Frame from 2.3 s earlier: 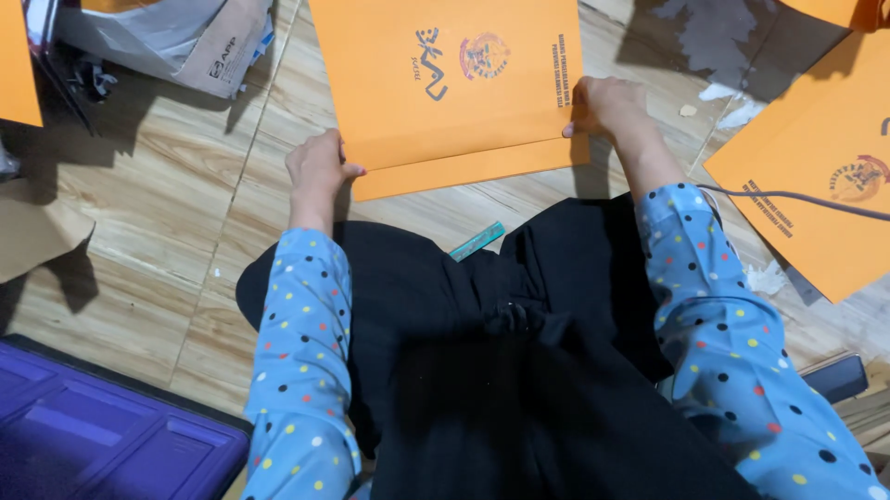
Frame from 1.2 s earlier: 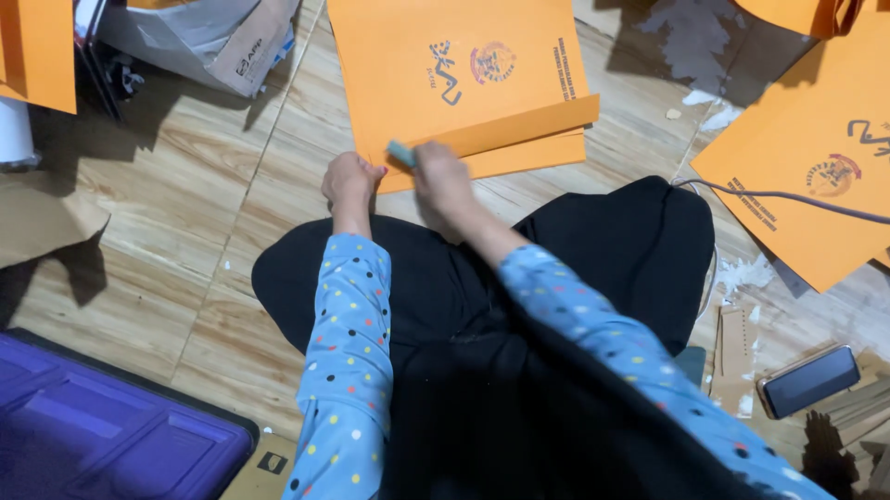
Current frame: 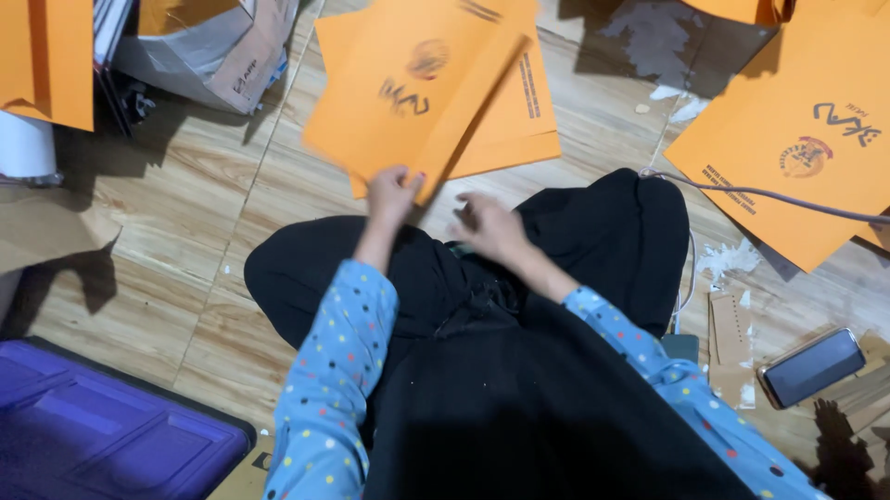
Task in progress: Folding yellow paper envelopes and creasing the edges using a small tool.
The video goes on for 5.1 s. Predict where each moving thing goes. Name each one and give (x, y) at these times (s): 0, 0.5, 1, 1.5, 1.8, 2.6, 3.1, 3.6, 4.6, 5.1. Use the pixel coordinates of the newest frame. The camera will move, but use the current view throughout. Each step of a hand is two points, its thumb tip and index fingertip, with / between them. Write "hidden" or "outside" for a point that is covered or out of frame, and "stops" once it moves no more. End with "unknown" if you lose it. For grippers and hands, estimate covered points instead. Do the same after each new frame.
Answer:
small teal creasing tool: (460, 247) (460, 247) (460, 247) (460, 247) (460, 247) (460, 247) (460, 247) (460, 247) (371, 137) (575, 99)
yellow printed paper envelope: (421, 86) (411, 73) (680, 5) (729, 1) stops
yellow printed paper envelope: (512, 118) (512, 118) (512, 118) (442, 53) (428, 42) (428, 24) (430, 38) (423, 37) (420, 58) (437, 67)
left hand: (421, 177)/(413, 180) (460, 190)/(445, 158) (450, 200)/(440, 156) (419, 177)/(416, 172) (430, 184)/(421, 169) (423, 161)/(424, 164) (424, 164)/(413, 136) (362, 171)/(341, 154) (371, 188)/(359, 189) (374, 186)/(361, 186)
right hand: (455, 227)/(459, 200) (521, 164)/(527, 134) (692, 64)/(706, 65) (510, 134)/(511, 124) (471, 174)/(472, 158) (459, 149)/(466, 152) (466, 147)/(466, 126) (538, 136)/(559, 102) (404, 185)/(402, 175) (571, 121)/(590, 116)

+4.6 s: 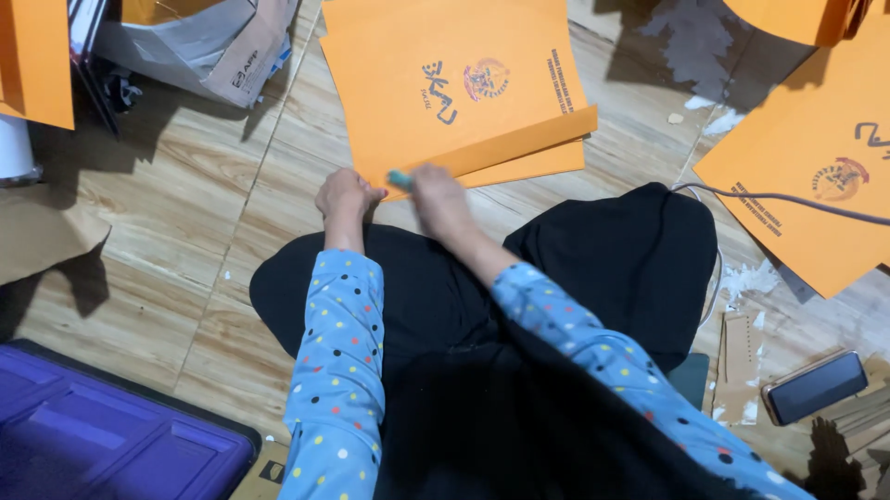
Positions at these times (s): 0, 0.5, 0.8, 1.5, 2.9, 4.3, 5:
small teal creasing tool: (400, 181) (606, 113) (539, 177) (494, 241) stops
yellow printed paper envelope: (456, 86) (461, 82) (476, 85) (513, 59) (784, 25) stops
yellow printed paper envelope: (528, 165) (528, 165) (528, 165) (528, 165) (474, 89) (474, 83) (467, 70)
left hand: (382, 194)/(369, 195) (384, 192)/(370, 191) (407, 178)/(396, 188) (502, 230)/(484, 189) (462, 195)/(444, 164) (441, 165)/(443, 169) (393, 177)/(377, 144)
right hand: (417, 195)/(417, 185) (598, 127)/(619, 124) (538, 189)/(554, 173) (542, 196)/(560, 160) (576, 138)/(585, 136) (478, 162)/(481, 163) (545, 147)/(550, 120)

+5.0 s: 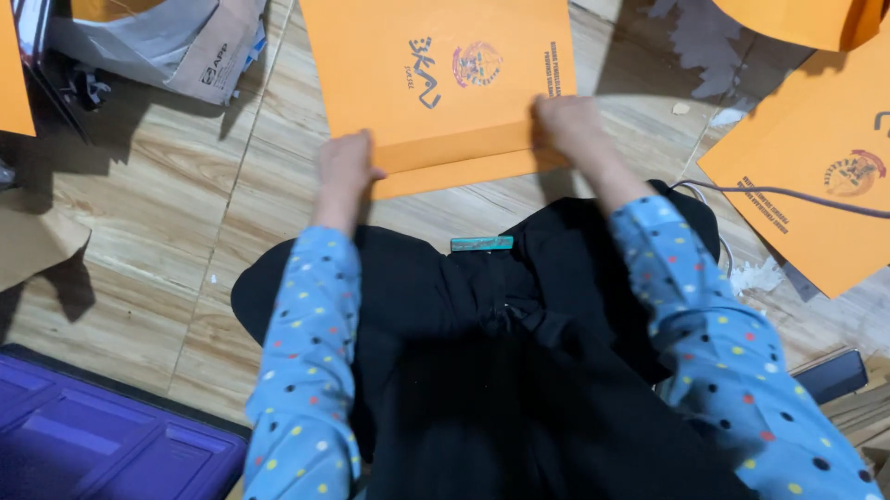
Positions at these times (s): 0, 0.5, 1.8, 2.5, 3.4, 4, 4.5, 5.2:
small teal creasing tool: (481, 243) (481, 243) (557, 100) (549, 190) (549, 190) (526, 188) (658, 141) (658, 141)
yellow printed paper envelope: (448, 76) (448, 67) (437, 72) (429, 77) (685, 1) (796, 19) stops
yellow printed paper envelope: (466, 174) (466, 174) (466, 174) (466, 174) (466, 174) (455, 91) (452, 91) (453, 101)
left hand: (380, 176)/(363, 142) (362, 178)/(344, 174) (362, 189)/(349, 186) (433, 182)/(417, 181) (452, 205)/(443, 153) (441, 187)/(434, 164) (452, 191)/(439, 161) (429, 170)/(432, 173)
right hand: (540, 143)/(545, 114) (594, 133)/(601, 117) (559, 121)/(573, 117) (507, 227)/(516, 203) (736, 49)/(731, 66) (526, 202)/(533, 177) (576, 133)/(582, 128) (541, 143)/(574, 110)

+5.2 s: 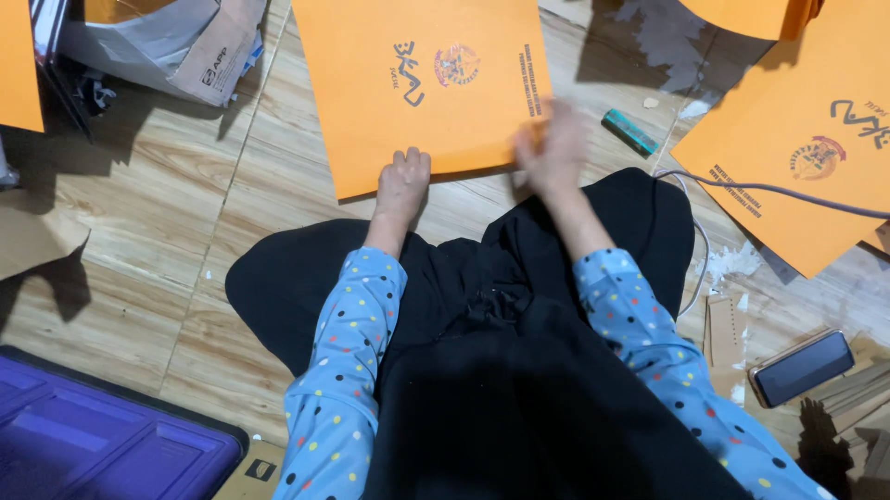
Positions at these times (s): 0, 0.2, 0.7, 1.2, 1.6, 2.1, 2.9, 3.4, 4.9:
small teal creasing tool: (629, 133) (629, 133) (629, 133) (629, 133) (630, 126) (632, 117) (535, 98) hidden (631, 140)
yellow printed paper envelope: (428, 76) (433, 75) (426, 64) (423, 58) (427, 62) (431, 67) (421, 68) (429, 76) outside
left hand: (416, 165)/(418, 169) (415, 162)/(418, 168) (415, 159)/(415, 159) (393, 163)/(373, 139) (354, 170)/(328, 151) (370, 181)/(355, 179) (367, 185)/(353, 182) (374, 182)/(360, 183) (417, 210)/(418, 210)
right hand: (518, 132)/(547, 100) (460, 181)/(458, 157) (457, 149)/(460, 148) (482, 148)/(477, 117) (561, 130)/(581, 112) (629, 132)/(647, 122) (540, 114)/(548, 108) (607, 120)/(626, 108) (816, 24)/(796, 43)

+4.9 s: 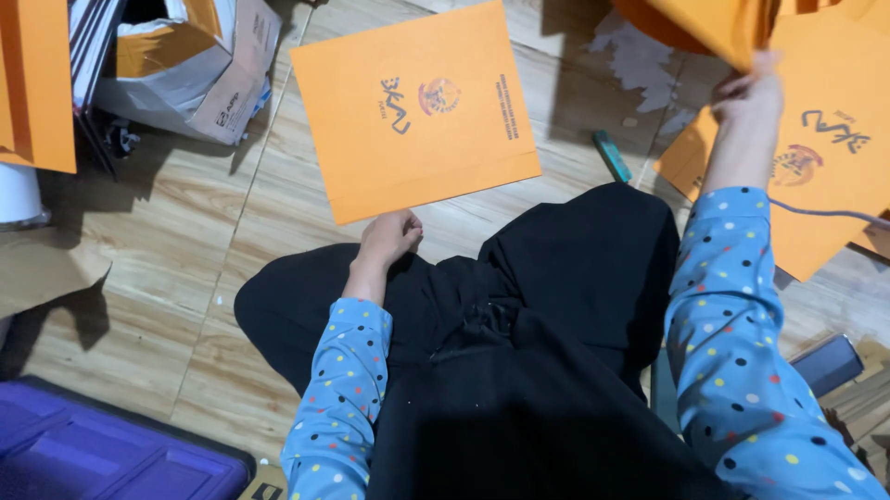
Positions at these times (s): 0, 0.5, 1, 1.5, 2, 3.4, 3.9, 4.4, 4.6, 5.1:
yellow printed paper envelope: (702, 25) (684, 35) stops
left hand: (416, 231)/(417, 232) (418, 206)/(405, 176) (429, 214)/(411, 184) (416, 197)/(417, 200) (427, 219)/(415, 200) (416, 198)/(417, 201) (414, 193)/(417, 199) (422, 194)/(412, 182) (422, 194)/(414, 178) (413, 195)/(410, 196)
right hand: (773, 43)/(757, 61) (541, 144)/(547, 149) (537, 147)/(544, 143) (479, 191)/(483, 173) (469, 207)/(464, 187) (538, 139)/(545, 127) (446, 191)/(447, 188) (453, 175)/(448, 174) (450, 171)/(445, 170) (449, 185)/(452, 184)

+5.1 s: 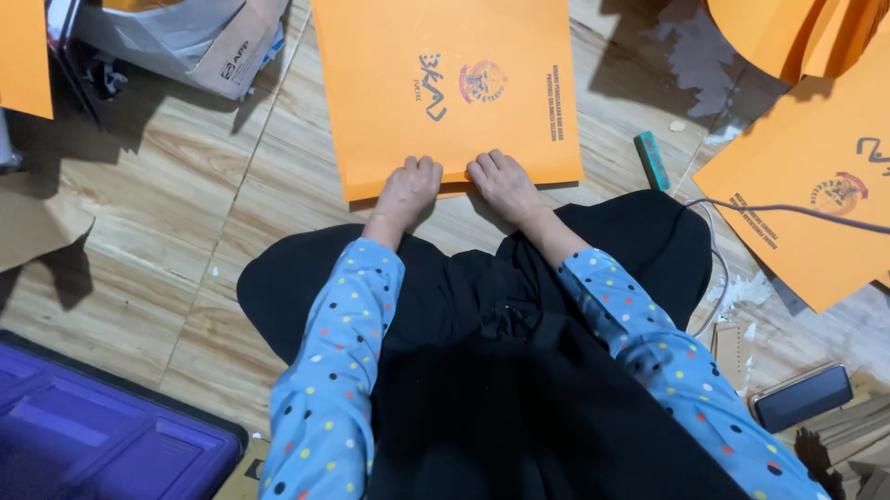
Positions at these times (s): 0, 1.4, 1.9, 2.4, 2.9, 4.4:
small teal creasing tool: (651, 161) (651, 161) (643, 136) (408, 177) (587, 91) hidden
yellow printed paper envelope: (453, 86) (449, 84) (451, 78) (449, 83) (449, 82) (440, 74)
left hand: (431, 177)/(427, 178) (365, 184)/(348, 170) (393, 195)/(372, 190) (393, 196)/(371, 192) (394, 193)/(365, 181) (495, 209)/(475, 167)
right hand: (472, 173)/(475, 172) (572, 149)/(581, 138) (644, 141)/(655, 137) (428, 181)/(427, 178) (584, 107)/(596, 98) (539, 183)/(556, 151)

